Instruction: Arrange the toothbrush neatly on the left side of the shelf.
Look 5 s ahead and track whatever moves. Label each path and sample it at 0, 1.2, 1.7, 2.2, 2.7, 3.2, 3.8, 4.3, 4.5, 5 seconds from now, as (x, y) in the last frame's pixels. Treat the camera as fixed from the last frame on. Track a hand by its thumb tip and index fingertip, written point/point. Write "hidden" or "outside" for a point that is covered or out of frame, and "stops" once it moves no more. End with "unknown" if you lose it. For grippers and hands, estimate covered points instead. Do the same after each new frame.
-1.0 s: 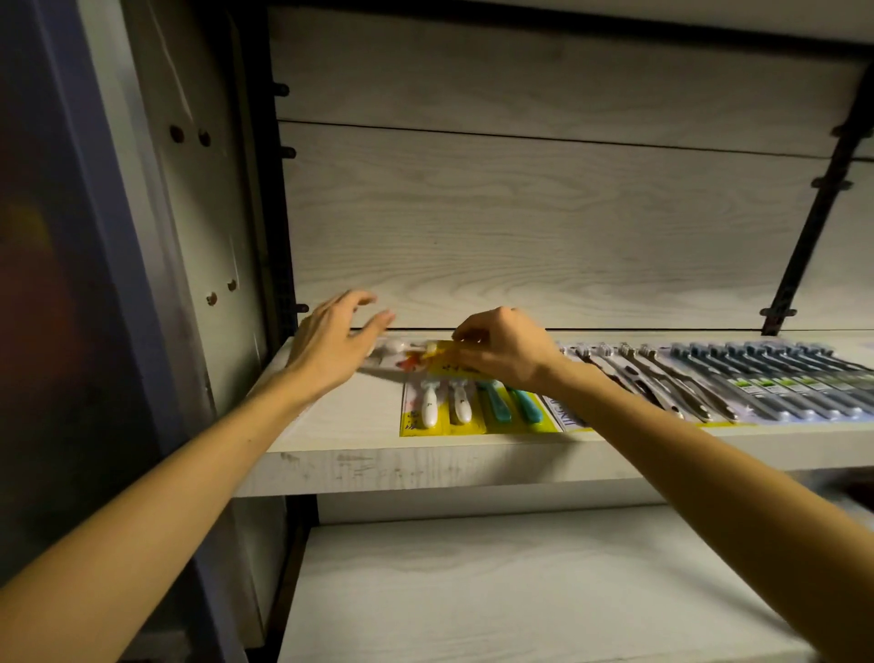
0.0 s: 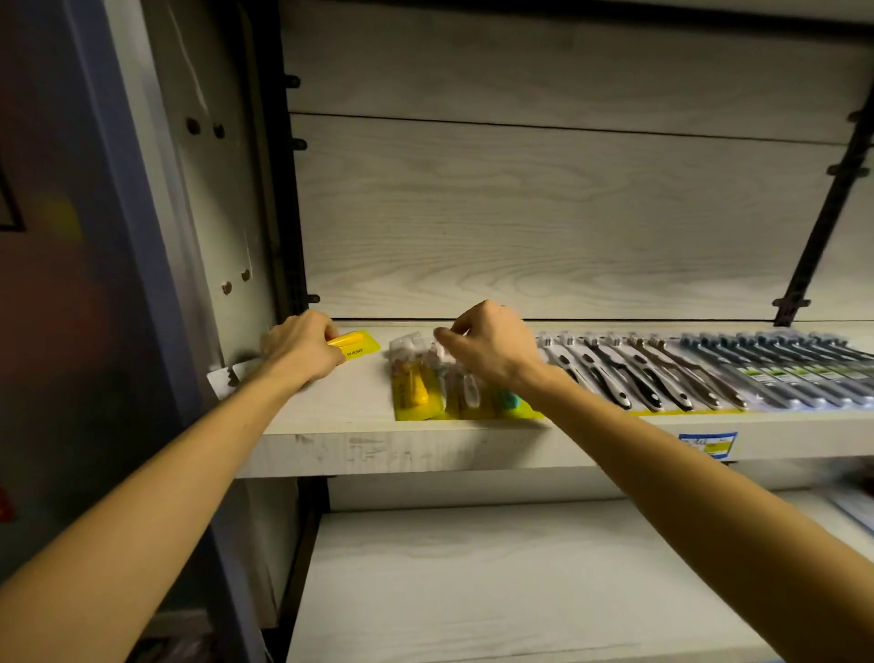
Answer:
yellow toothbrush pack: (307, 358) (378, 362) (358, 385) (363, 371) (371, 383) (352, 379) (363, 380) (372, 384) stops
yellow toothbrush pack: (415, 380) (415, 380) (415, 380) (415, 380) (415, 380) (389, 381) (395, 380) (407, 382) stops
white toothbrush pack: (445, 383) (445, 383) (445, 383) (445, 383) (445, 383) (425, 383) (423, 380) (435, 381) stops
white toothbrush pack: (471, 385) (471, 385) (471, 385) (471, 385) (471, 385) (454, 380) (453, 379) (460, 379) stops
teal toothbrush pack: (505, 390) (505, 390) (505, 390) (505, 390) (505, 390) (481, 380) (479, 379) (494, 381) stops
teal toothbrush pack: (533, 390) (533, 390) hidden hidden hidden (509, 382) (506, 379) (518, 378) stops
left hand: (337, 355)/(336, 337) (371, 343)/(396, 344) (390, 351)/(384, 332) (375, 329)/(379, 325) (412, 340)/(401, 330) (450, 369)/(433, 339) (458, 394)/(449, 361) (473, 405)/(449, 365) (550, 419)/(517, 365) (700, 469)/(637, 385)
right hand: (439, 328)/(453, 348) (455, 319)/(458, 334) (423, 355)/(429, 339) (428, 346)/(433, 329) (462, 343)/(462, 357) (470, 335)/(463, 328) (459, 398)/(462, 375) (511, 404)/(500, 371) (626, 379)/(615, 349) (678, 398)/(670, 378)

